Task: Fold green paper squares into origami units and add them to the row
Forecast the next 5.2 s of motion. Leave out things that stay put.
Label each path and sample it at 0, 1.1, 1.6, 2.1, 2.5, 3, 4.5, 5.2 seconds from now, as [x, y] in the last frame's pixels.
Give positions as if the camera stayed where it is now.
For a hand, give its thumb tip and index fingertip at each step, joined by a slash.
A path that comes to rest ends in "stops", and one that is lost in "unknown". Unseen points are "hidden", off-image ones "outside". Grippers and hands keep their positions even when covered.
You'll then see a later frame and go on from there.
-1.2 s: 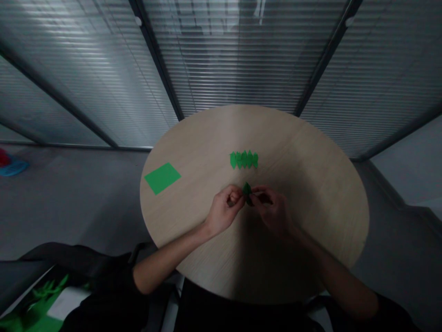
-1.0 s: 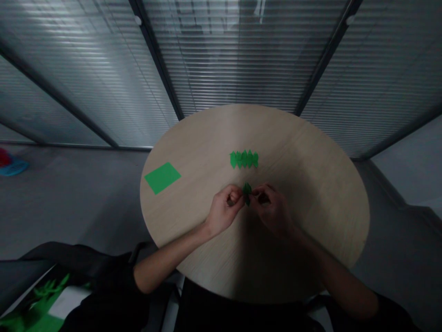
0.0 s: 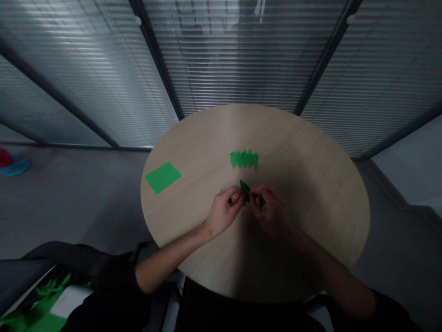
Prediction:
folded green paper origami unit: [245, 190] [243, 187] [244, 189] [246, 190] [248, 191] [246, 191] [255, 193] [257, 192]
left hand: [245, 196]/[241, 205] [245, 190]/[244, 197] [246, 190]/[243, 198] [249, 195]/[246, 201] [248, 195]/[247, 200] [247, 195]/[245, 201] [249, 203]/[247, 196] [249, 204]/[248, 204]
right hand: [251, 197]/[249, 197] [255, 200]/[243, 193] [254, 194]/[254, 191] [251, 198]/[251, 197] [250, 199]/[252, 195] [252, 198]/[252, 196] [253, 195]/[255, 197] [258, 190]/[261, 193]

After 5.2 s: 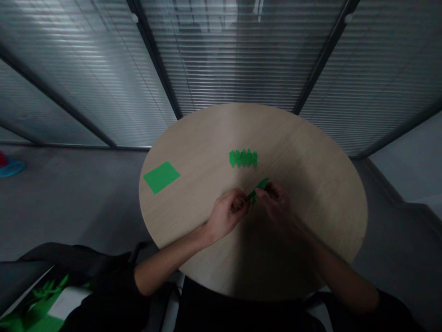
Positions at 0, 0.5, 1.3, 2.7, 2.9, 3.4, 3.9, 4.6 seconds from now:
left hand: [248, 203]/[247, 203] [251, 204]/[248, 204] [249, 203]/[244, 204] [251, 203]/[249, 209] [250, 202]/[251, 209] [253, 201]/[251, 210] [252, 200]/[249, 212] [251, 202]/[248, 213]

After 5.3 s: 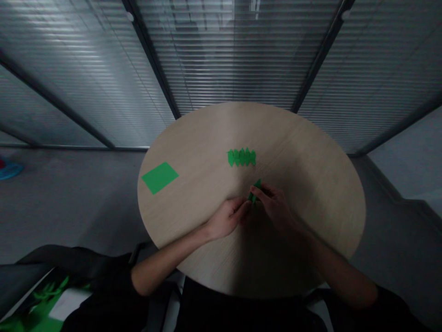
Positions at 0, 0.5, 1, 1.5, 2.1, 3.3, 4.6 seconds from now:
folded green paper origami unit: [254, 193] [252, 193] [249, 192] [247, 191] [244, 191] [240, 189] [239, 188]
left hand: [250, 202]/[247, 218] [250, 201]/[248, 214] [249, 197]/[246, 212] [244, 195]/[239, 199] [242, 195]/[238, 201] [243, 192]/[243, 203] [242, 189]/[242, 199]
right hand: [251, 188]/[255, 197] [249, 190]/[251, 199] [257, 182]/[247, 193] [250, 191]/[248, 191] [246, 196]/[245, 198] [248, 201]/[241, 196] [249, 191]/[249, 197]

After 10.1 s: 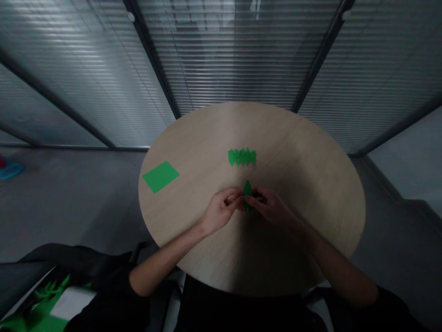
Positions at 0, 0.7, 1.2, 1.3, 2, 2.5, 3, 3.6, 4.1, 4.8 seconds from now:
left hand: [247, 198]/[247, 200] [246, 193]/[242, 196] [248, 192]/[240, 199] [248, 193]/[240, 199] [245, 187]/[240, 200] [243, 185]/[239, 199] [248, 176]/[243, 189] [251, 183]/[244, 193] [247, 180]/[241, 191] [247, 179]/[240, 190]
right hand: [245, 197]/[245, 201] [242, 198]/[243, 205] [241, 197]/[240, 206] [240, 197]/[239, 207] [241, 199]/[240, 209] [239, 200]/[240, 209] [243, 192]/[244, 204] [241, 199]/[244, 207] [240, 202]/[243, 212] [244, 201]/[242, 206]

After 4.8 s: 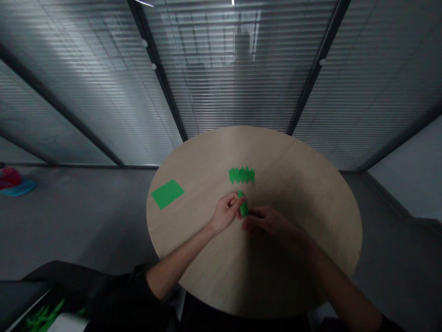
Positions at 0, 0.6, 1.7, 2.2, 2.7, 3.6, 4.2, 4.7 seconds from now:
left hand: [246, 197]/[240, 207] [251, 203]/[246, 209] [249, 205]/[245, 211] [245, 202]/[243, 208] [247, 206]/[243, 205] [247, 206]/[245, 203] [245, 207]/[245, 203] [248, 208]/[247, 209]
right hand: [243, 217]/[242, 222] [251, 203]/[251, 208] [250, 210]/[251, 214] [249, 206]/[250, 209] [254, 207]/[247, 206] [252, 206]/[250, 200] [251, 205]/[249, 204] [252, 205]/[254, 203]

